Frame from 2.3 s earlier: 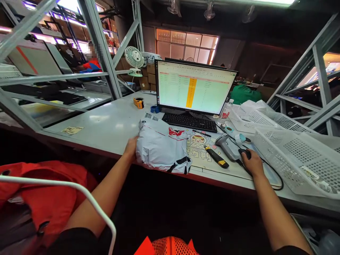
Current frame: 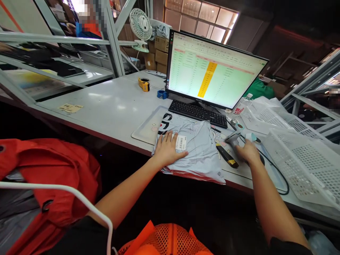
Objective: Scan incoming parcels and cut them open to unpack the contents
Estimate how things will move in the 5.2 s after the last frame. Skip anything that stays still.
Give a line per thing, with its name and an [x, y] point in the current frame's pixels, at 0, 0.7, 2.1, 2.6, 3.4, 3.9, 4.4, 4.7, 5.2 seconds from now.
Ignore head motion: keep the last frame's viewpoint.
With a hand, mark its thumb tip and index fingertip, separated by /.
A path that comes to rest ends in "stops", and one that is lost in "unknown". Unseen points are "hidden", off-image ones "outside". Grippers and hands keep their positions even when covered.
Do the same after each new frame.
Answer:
grey plastic mailer parcel: [190, 149] [192, 149] [186, 151] [186, 151] [187, 149] [168, 107] [169, 120] [171, 126] [182, 141]
grey handheld barcode scanner: [235, 140] [233, 133] [240, 146] stops
black and yellow utility knife: [227, 156] [227, 156] [227, 156] [227, 156] [225, 152] [240, 151] [205, 142] [223, 151] [229, 158]
left hand: [187, 153]/[176, 134] [189, 156]/[183, 134] unknown
right hand: [234, 139]/[240, 133] [233, 146]/[239, 146] [237, 131]/[244, 133] [213, 126]/[215, 123] [225, 156]/[225, 147] [239, 154]/[238, 145] [203, 140]/[195, 127] [221, 152]/[216, 141] [216, 133]/[213, 128]

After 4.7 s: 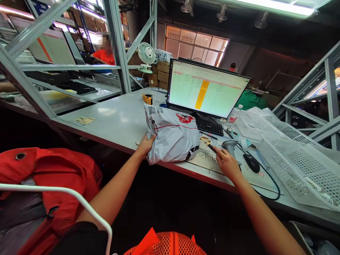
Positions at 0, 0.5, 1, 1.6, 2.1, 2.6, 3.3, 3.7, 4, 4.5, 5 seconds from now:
grey plastic mailer parcel: [172, 135] [181, 149] [174, 150] [175, 149] [176, 152] [179, 151] [179, 148] [181, 150] [181, 150] [176, 151] [176, 150]
black and yellow utility knife: [214, 149] [217, 153] [217, 153] [217, 153] [217, 152] [218, 151] [198, 147] [220, 153] [217, 149] [221, 158] [221, 158]
left hand: [159, 132]/[158, 138] [188, 139]/[189, 136] [189, 144]/[188, 145] [183, 156]/[180, 161] [188, 148]/[186, 143] [190, 153]/[186, 148] [185, 165]/[186, 160] [186, 149]/[186, 145] [185, 148]/[184, 147] [185, 149]/[185, 150] [188, 161]/[183, 166]
right hand: [216, 155]/[212, 146] [211, 138]/[208, 134] [184, 138]/[179, 134] [185, 134]/[182, 132] [202, 138]/[198, 134] [221, 155]/[222, 150] [201, 149]/[202, 152] [220, 156]/[221, 152] [216, 148]/[215, 144] [184, 148]/[182, 139] [183, 147]/[184, 138]

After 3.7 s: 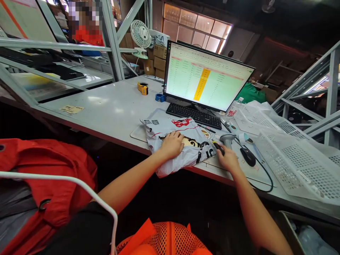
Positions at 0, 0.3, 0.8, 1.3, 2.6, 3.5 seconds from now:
grey plastic mailer parcel: [178, 143] [178, 143] [174, 143] [174, 143] [163, 144] [158, 160]
left hand: [183, 143]/[183, 138] [182, 142]/[181, 141] [183, 143]/[182, 144] [186, 155]/[180, 161] [155, 175]/[153, 178] [168, 148]/[171, 143]
right hand: [218, 150]/[219, 146] [214, 142]/[213, 137] [181, 142]/[179, 132] [180, 140]/[181, 131] [178, 122]/[179, 117] [194, 153]/[191, 148]

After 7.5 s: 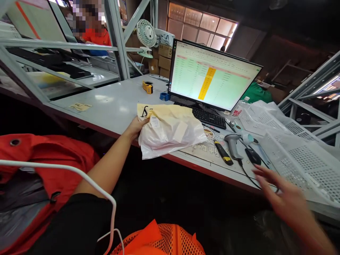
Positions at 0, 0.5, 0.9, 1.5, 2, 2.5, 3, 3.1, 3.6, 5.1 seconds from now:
cream and white Sbeauty bag: [144, 112] [144, 125] [148, 119] [140, 119] stops
cream and white Sbeauty bag: [173, 131] [175, 137] [199, 145] [179, 140] [182, 142] [180, 142] [181, 139] [182, 138] [181, 138] [149, 147]
left hand: [153, 118]/[150, 115] [132, 118]/[130, 117] [129, 112]/[123, 105] [188, 151]/[182, 138] [191, 153]/[184, 140] [192, 150]/[186, 138] [203, 153]/[197, 137] [204, 152]/[198, 136] [198, 156]/[194, 141] [130, 112]/[121, 111]
right hand: [238, 167]/[236, 156] [182, 147]/[175, 138] [190, 153]/[191, 144] [205, 153]/[206, 162] [197, 166]/[201, 169] [219, 163]/[218, 161] [224, 142]/[227, 136] [229, 142]/[236, 138] [231, 148]/[232, 152] [227, 144]/[233, 139]

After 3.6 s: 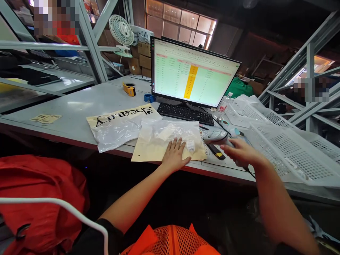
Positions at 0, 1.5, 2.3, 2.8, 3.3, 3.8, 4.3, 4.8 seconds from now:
cream and white Sbeauty bag: [120, 126] [123, 124] [185, 133] [178, 153] [184, 154] [177, 129] [165, 141] [167, 141]
cream and white Sbeauty bag: [169, 142] [133, 157] [133, 157] [133, 157] [133, 157] [133, 157] [133, 157] hidden
left hand: [189, 157]/[184, 142] [111, 119]/[99, 120] [161, 118]/[152, 113] [166, 130]/[162, 118] [158, 119]/[157, 112] [126, 122]/[123, 120] [189, 164]/[188, 146] [189, 161]/[186, 142]
right hand: [219, 146]/[221, 150] [216, 141]/[222, 135] [217, 141]/[222, 136] [206, 143]/[209, 138] [215, 145]/[214, 146] [210, 158]/[202, 155] [196, 167]/[193, 160] [219, 144]/[224, 140]

